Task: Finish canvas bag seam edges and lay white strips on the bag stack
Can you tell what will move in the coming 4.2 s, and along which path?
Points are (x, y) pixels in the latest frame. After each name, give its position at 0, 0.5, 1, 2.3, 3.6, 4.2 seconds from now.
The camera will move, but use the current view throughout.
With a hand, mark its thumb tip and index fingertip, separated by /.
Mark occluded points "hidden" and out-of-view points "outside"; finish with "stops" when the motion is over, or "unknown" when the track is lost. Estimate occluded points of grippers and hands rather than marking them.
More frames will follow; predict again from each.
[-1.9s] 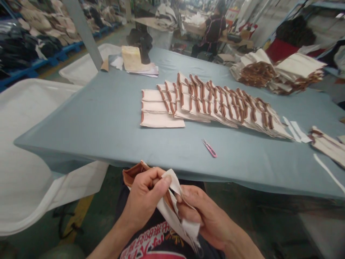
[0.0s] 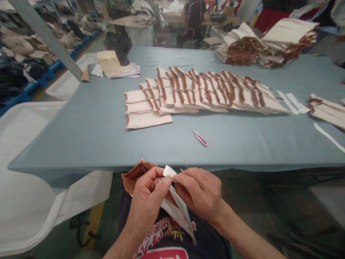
cream canvas bag with brown lining: (164, 203) (167, 208) (152, 201) (152, 191) (144, 193) (153, 190)
white fabric strip: (170, 175) (175, 182) (171, 196) (173, 190) (162, 191) (166, 205)
left hand: (172, 176)/(169, 184) (173, 184)/(170, 190) (136, 180)/(146, 203) (155, 181)/(161, 198) (147, 185)/(153, 199) (153, 189)/(160, 196)
right hand: (176, 180)/(173, 183) (171, 178)/(175, 181) (169, 188)/(170, 196) (166, 186)/(170, 194) (154, 186)/(162, 192) (157, 186)/(165, 192)

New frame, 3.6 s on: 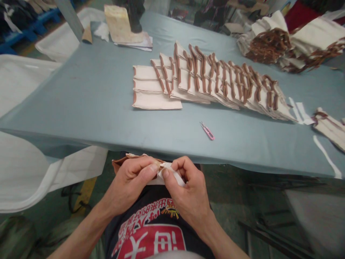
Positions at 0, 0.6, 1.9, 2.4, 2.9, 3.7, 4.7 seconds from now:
cream canvas bag with brown lining: (154, 174) (163, 172) (187, 195) (169, 178) (172, 180) (179, 170) (170, 171)
white fabric strip: (172, 175) (175, 188) (176, 211) (158, 196) (157, 200) (175, 208) (171, 208)
left hand: (158, 167)/(162, 180) (163, 171)/(170, 179) (167, 166)/(171, 178) (145, 158)/(159, 161) (152, 163)/(166, 163) (178, 161)/(160, 180) (163, 165)/(168, 176)
right hand: (165, 169)/(171, 175) (168, 169)/(173, 176) (173, 172)/(177, 163) (165, 160)/(174, 164) (166, 160)/(168, 163) (185, 169)/(187, 177) (177, 168)/(183, 173)

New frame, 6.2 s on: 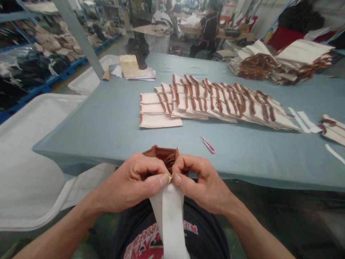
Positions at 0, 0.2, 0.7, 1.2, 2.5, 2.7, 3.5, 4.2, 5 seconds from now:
cream canvas bag with brown lining: (164, 186) (163, 185) (164, 188) (166, 188) (162, 185) (162, 185) (166, 191) (171, 197) (171, 195)
white fabric strip: (173, 224) (173, 223) (174, 228) (168, 229) (162, 225) (160, 225) (163, 229) (164, 232) (166, 227)
left hand: (167, 178)/(159, 194) (166, 176)/(155, 191) (170, 174)/(154, 195) (165, 187)/(165, 200) (165, 179)/(158, 195) (166, 178)/(157, 192) (170, 184)/(159, 197) (164, 187)/(161, 198) (169, 182)/(165, 196)
right hand: (170, 178)/(179, 184) (164, 179)/(179, 183) (172, 184)/(179, 189) (175, 192)/(180, 194) (171, 181)/(175, 186) (169, 180)/(175, 185) (170, 183)/(177, 190) (174, 183)/(177, 192) (178, 187)/(181, 190)

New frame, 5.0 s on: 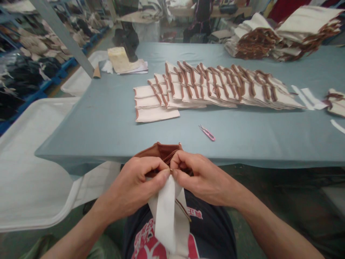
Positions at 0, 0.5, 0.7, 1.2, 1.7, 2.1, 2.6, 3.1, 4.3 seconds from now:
cream canvas bag with brown lining: (169, 184) (167, 184) (168, 183) (169, 183) (171, 181) (172, 178) (173, 167) (169, 172) (168, 178)
white fabric strip: (165, 214) (163, 214) (163, 213) (163, 209) (170, 205) (168, 204) (180, 193) (169, 203) (166, 208)
left hand: (166, 172)/(164, 186) (170, 171)/(162, 183) (170, 175)/(163, 182) (155, 169)/(153, 176) (160, 164)/(165, 172) (163, 166)/(170, 170) (173, 184)/(181, 160) (169, 174)/(177, 178) (170, 172)/(151, 179)
right hand: (176, 175)/(178, 179) (174, 174)/(176, 176) (174, 174)/(176, 177) (173, 166)/(173, 169) (173, 170)/(181, 171) (172, 172)/(180, 174) (181, 153)/(183, 168) (174, 174)/(183, 182) (178, 175)/(174, 177)

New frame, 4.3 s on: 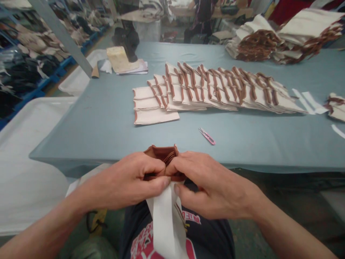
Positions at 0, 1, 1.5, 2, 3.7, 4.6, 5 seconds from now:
cream canvas bag with brown lining: (166, 189) (167, 183) (168, 185) (160, 177) (153, 192) (171, 177) (144, 179)
white fabric strip: (163, 223) (163, 216) (168, 219) (172, 219) hidden hidden (88, 206)
left hand: (168, 182)/(148, 191) (166, 178)/(153, 193) (168, 179)/(155, 190) (188, 187)/(155, 204) unknown
right hand: (177, 185)/(173, 187) (167, 178)/(183, 193) (172, 178)/(190, 192) (170, 201)/(186, 189) (171, 169)/(154, 174) (234, 155)/(223, 155) (200, 165)/(198, 166)

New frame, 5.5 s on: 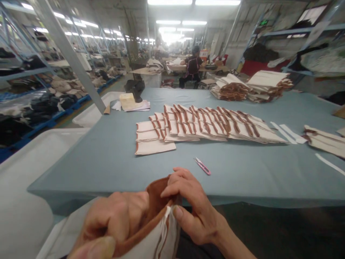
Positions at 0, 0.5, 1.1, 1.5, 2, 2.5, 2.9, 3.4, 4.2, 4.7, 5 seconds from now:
cream canvas bag with brown lining: (156, 227) (183, 223) (192, 239) (188, 238) (181, 238) (178, 241) (179, 235) (180, 236) (179, 241) (175, 240) (172, 242)
white fabric strip: (128, 230) (161, 225) (173, 242) (170, 241) (171, 254) (165, 253) (166, 251) (166, 253) outside (158, 257) outside
right hand: (171, 209)/(162, 202) (183, 203)/(197, 217) (186, 197)/(194, 206) (188, 200)/(189, 209) (184, 203)/(191, 214) (178, 212)/(185, 213) (183, 205)/(184, 208) (182, 203)/(185, 209) (182, 210)/(182, 219) (180, 205)/(180, 214) (183, 206)/(180, 213)

